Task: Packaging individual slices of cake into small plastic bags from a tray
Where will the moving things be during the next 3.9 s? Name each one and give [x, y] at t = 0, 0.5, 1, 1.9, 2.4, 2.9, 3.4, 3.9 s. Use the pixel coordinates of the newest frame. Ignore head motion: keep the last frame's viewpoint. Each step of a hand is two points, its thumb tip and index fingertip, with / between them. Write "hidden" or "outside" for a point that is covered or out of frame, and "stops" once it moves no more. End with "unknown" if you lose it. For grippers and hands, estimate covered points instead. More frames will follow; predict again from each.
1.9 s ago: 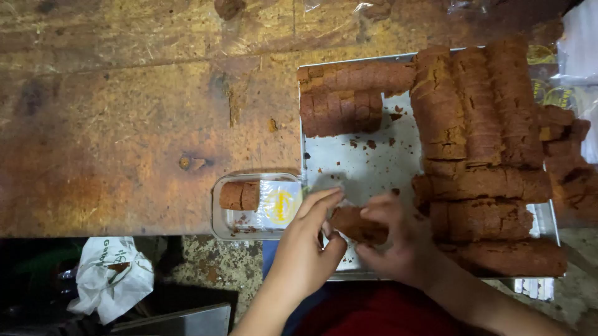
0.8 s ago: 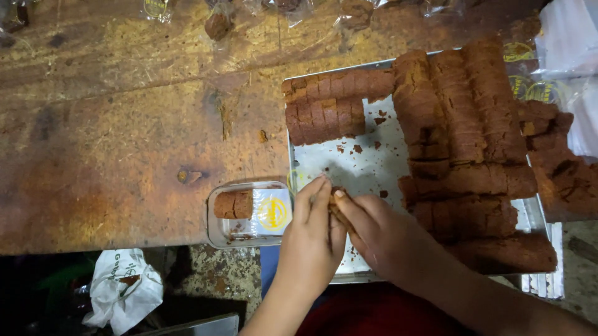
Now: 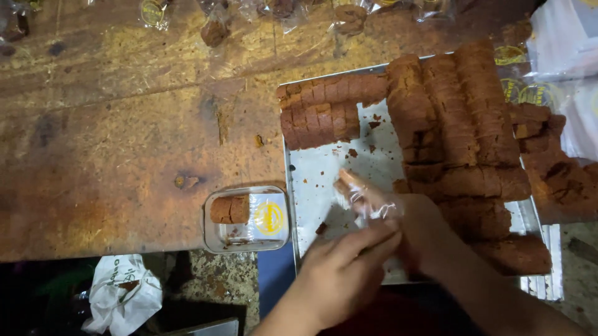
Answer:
brown cake slice: [353, 193] [348, 210] hidden hidden hidden hidden hidden hidden
brown cake slice: [352, 121] [352, 121] [346, 119] [318, 210] [308, 219] [333, 33] hidden hidden
brown cake slice: [338, 122] [338, 122] [338, 122] [338, 122] [338, 122] [338, 122] [352, 116] [313, 218]
clear bag with yellow logo: [366, 201] [351, 210] hidden hidden hidden hidden hidden hidden
clear bag with yellow logo: [267, 216] [267, 216] [266, 211] [271, 188] [302, 191] [334, 53] hidden hidden
clear bag with yellow logo: hidden hidden hidden [255, 214] [255, 214] [268, 210] [266, 211] [293, 211]
left hand: [372, 256]/[399, 236] [346, 229]/[341, 201] [289, 223]/[275, 224] [299, 220]/[307, 184] [309, 228]/[301, 188] [277, 235]/[285, 215] [276, 228]/[280, 229] [301, 230]/[304, 190]
right hand: [362, 223]/[343, 173] [377, 236]/[361, 195] [338, 123]/[350, 95] [324, 225]/[310, 207] [315, 237]/[304, 213] [356, 139]/[352, 94] [359, 116]/[359, 98] [323, 240]/[310, 227]

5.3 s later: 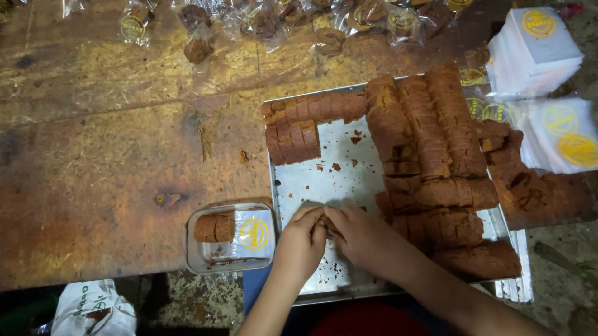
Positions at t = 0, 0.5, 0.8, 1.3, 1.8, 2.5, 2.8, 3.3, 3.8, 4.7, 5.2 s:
brown cake slice: [327, 224] [329, 229] [330, 236] [331, 228] [337, 210] hidden hidden hidden hidden hidden hidden
brown cake slice: [311, 139] [311, 139] [311, 139] [311, 139] [311, 139] [310, 138] [338, 124] [311, 216] [315, 191] hidden hidden
brown cake slice: [297, 141] [297, 141] [297, 141] [297, 141] [297, 141] [297, 141] [297, 141] [297, 141] [297, 141] [322, 133] [282, 210]
clear bag with yellow logo: [320, 224] [314, 225] [318, 229] [320, 215] [349, 221] hidden hidden hidden hidden hidden hidden
clear bag with yellow logo: [253, 233] [253, 233] [253, 233] [253, 233] [253, 233] [250, 234] [252, 231] [259, 186] [316, 204] hidden hidden
clear bag with yellow logo: hidden hidden hidden hidden hidden hidden hidden [243, 225] [243, 225] [249, 219] [280, 193]
left hand: [317, 227]/[329, 209] [308, 226]/[312, 205] [311, 230]/[317, 230] [323, 243]/[329, 236] [379, 291]/[386, 279] [261, 248]/[261, 259] [265, 247]/[262, 243] [295, 222]/[296, 192] [325, 259]/[333, 233] [267, 234]/[265, 213] [271, 213]/[261, 178]
right hand: [331, 237]/[327, 219] [342, 250]/[331, 220] [339, 250]/[329, 232] [344, 250]/[349, 220] [368, 237]/[363, 213] [301, 144]/[318, 121] [349, 115]/[341, 112] [306, 226]/[296, 219] [313, 212]/[323, 224] [324, 126]/[317, 118] [291, 241]/[277, 182]

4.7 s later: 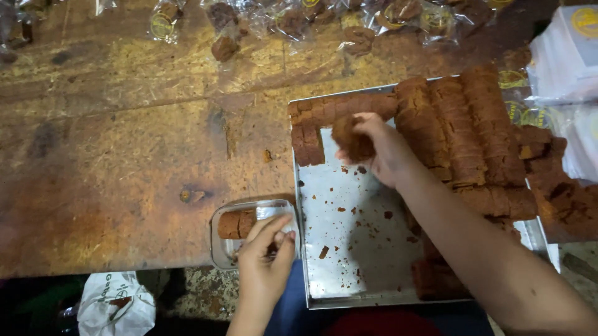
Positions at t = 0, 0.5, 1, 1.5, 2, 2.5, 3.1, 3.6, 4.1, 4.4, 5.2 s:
brown cake slice: [352, 137] [312, 216] [332, 72] hidden hidden hidden hidden hidden hidden hidden hidden
brown cake slice: [315, 145] [315, 145] [315, 145] [338, 139] [334, 230] [323, 203] hidden hidden hidden hidden hidden
brown cake slice: [300, 146] [300, 146] [300, 146] [300, 146] [300, 146] [300, 146] [309, 137] [327, 223] [333, 231] [338, 233] [365, 255]
clear bag with yellow logo: [277, 222] [314, 200] [330, 68] hidden hidden hidden hidden hidden hidden hidden hidden
clear bag with yellow logo: hidden hidden [275, 224] [275, 229] [303, 201] [327, 212] hidden hidden hidden hidden hidden
clear bag with yellow logo: hidden hidden hidden hidden [274, 230] [274, 230] [275, 227] [304, 200] [332, 211] [325, 208] [358, 253]
left hand: [293, 237]/[291, 216] [300, 218]/[292, 182] [304, 241]/[292, 226] [289, 253]/[291, 254] [320, 231]/[319, 200] [357, 270]/[370, 246] [283, 250]/[289, 241] [309, 235]/[314, 199] [332, 271]/[344, 241] [355, 277]/[359, 265] [327, 263]/[337, 255]
right hand: [354, 130]/[345, 121] [320, 247]/[309, 188] [345, 134]/[349, 79] [336, 144]/[334, 122] [331, 237]/[324, 226] [340, 215]/[346, 165] [310, 142]/[314, 130] [330, 246]/[318, 231] [344, 275]/[343, 258] [361, 273]/[350, 217] [347, 237]/[331, 238]

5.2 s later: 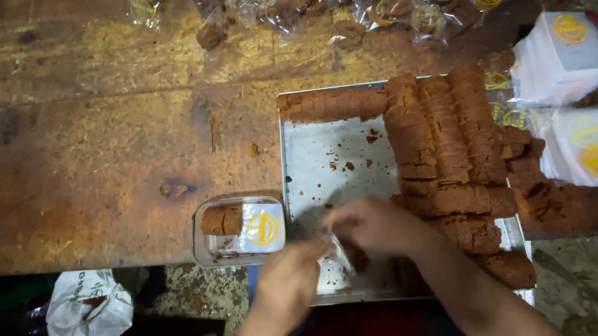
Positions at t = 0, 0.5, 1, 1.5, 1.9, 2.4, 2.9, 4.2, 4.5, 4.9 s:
brown cake slice: hidden hidden hidden [366, 199] [366, 199] [327, 214] [307, 228] hidden hidden hidden
brown cake slice: hidden hidden [364, 155] [364, 155] [364, 155] [364, 155] [364, 155] [346, 186] [321, 233] [350, 125]
clear bag with yellow logo: [263, 228] [260, 222] [265, 222] [315, 216] hidden hidden hidden hidden hidden hidden
clear bag with yellow logo: hidden hidden hidden [263, 230] [265, 223] [269, 225] [283, 196] hidden hidden hidden
clear bag with yellow logo: hidden hidden hidden hidden hidden hidden [256, 226] [290, 217] [314, 202] [352, 140]
left hand: [313, 261]/[322, 252] [279, 245]/[282, 251] [278, 239]/[284, 217] [320, 260]/[325, 236] [271, 247]/[278, 246] [280, 243]/[286, 234] [298, 238]/[290, 203] [283, 241]/[298, 215] [301, 239]/[311, 205] [313, 239]/[324, 223]
right hand: [334, 234]/[317, 235] [307, 134]/[314, 82] [327, 215]/[310, 177] [320, 238]/[308, 220] [372, 176]/[360, 156] [338, 224]/[309, 203] [318, 249]/[299, 231] [349, 203]/[344, 166] [330, 246]/[307, 233] [371, 184]/[376, 138]

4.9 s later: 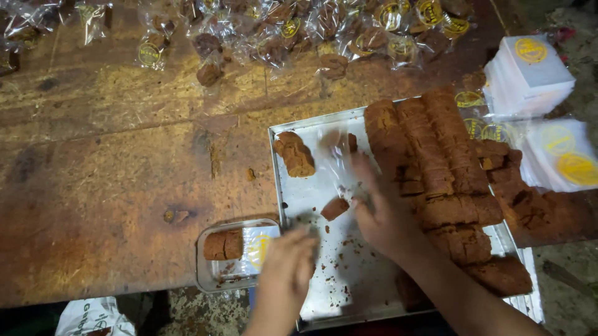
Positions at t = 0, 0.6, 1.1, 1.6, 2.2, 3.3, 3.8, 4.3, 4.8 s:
brown cake slice: [335, 208] [323, 229] [308, 245] hidden hidden hidden hidden hidden hidden
brown cake slice: [351, 143] [351, 143] [351, 143] [351, 143] [355, 186] [357, 216] [334, 237] [348, 235] hidden
brown cake slice: [337, 146] [337, 146] [337, 146] [337, 146] [343, 186] [346, 218] [334, 226] [321, 235] [311, 256]
clear bag with yellow logo: [259, 247] [264, 244] [297, 229] hidden hidden hidden hidden hidden hidden
clear bag with yellow logo: hidden hidden [257, 244] [261, 244] [263, 242] [311, 237] [313, 224] [345, 231] hidden
left hand: [307, 256]/[316, 240] [282, 266]/[286, 268] [295, 257]/[297, 220] [271, 272]/[279, 263] [277, 268]/[280, 258] [329, 259]/[339, 233] [314, 252]/[321, 218] [323, 282]/[338, 258] [269, 261]/[276, 258]
right hand: [359, 200]/[358, 158] [330, 240]/[317, 227] [316, 263]/[298, 239] [363, 120]/[356, 101] [343, 176]/[347, 178] [358, 201]/[354, 212] [338, 266]/[327, 218] [347, 229]/[334, 206] [314, 267]/[314, 253]

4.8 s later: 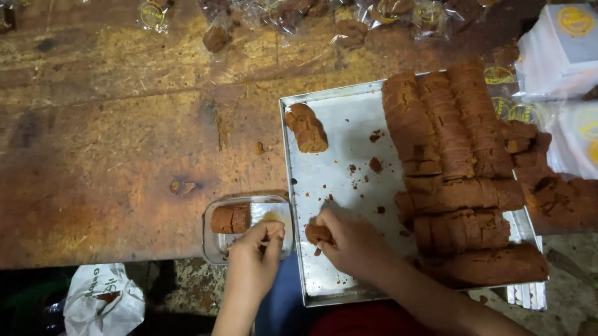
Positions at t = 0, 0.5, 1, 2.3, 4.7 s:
brown cake slice: [319, 233] [331, 231] [396, 273] stops
brown cake slice: [312, 141] [312, 141] [312, 141] [332, 205] hidden
brown cake slice: [299, 115] [299, 115] [299, 115] [299, 115] [331, 171]
clear bag with yellow logo: [271, 222] [297, 202] [274, 219] [328, 201] hidden
left hand: [277, 237]/[284, 234] [314, 243]/[317, 213] [295, 239]/[286, 242] [349, 260]/[364, 246] unknown
right hand: [322, 244]/[322, 231] [330, 247]/[323, 225] [323, 154]/[316, 123] [332, 201]/[335, 173] [337, 177]/[324, 153]

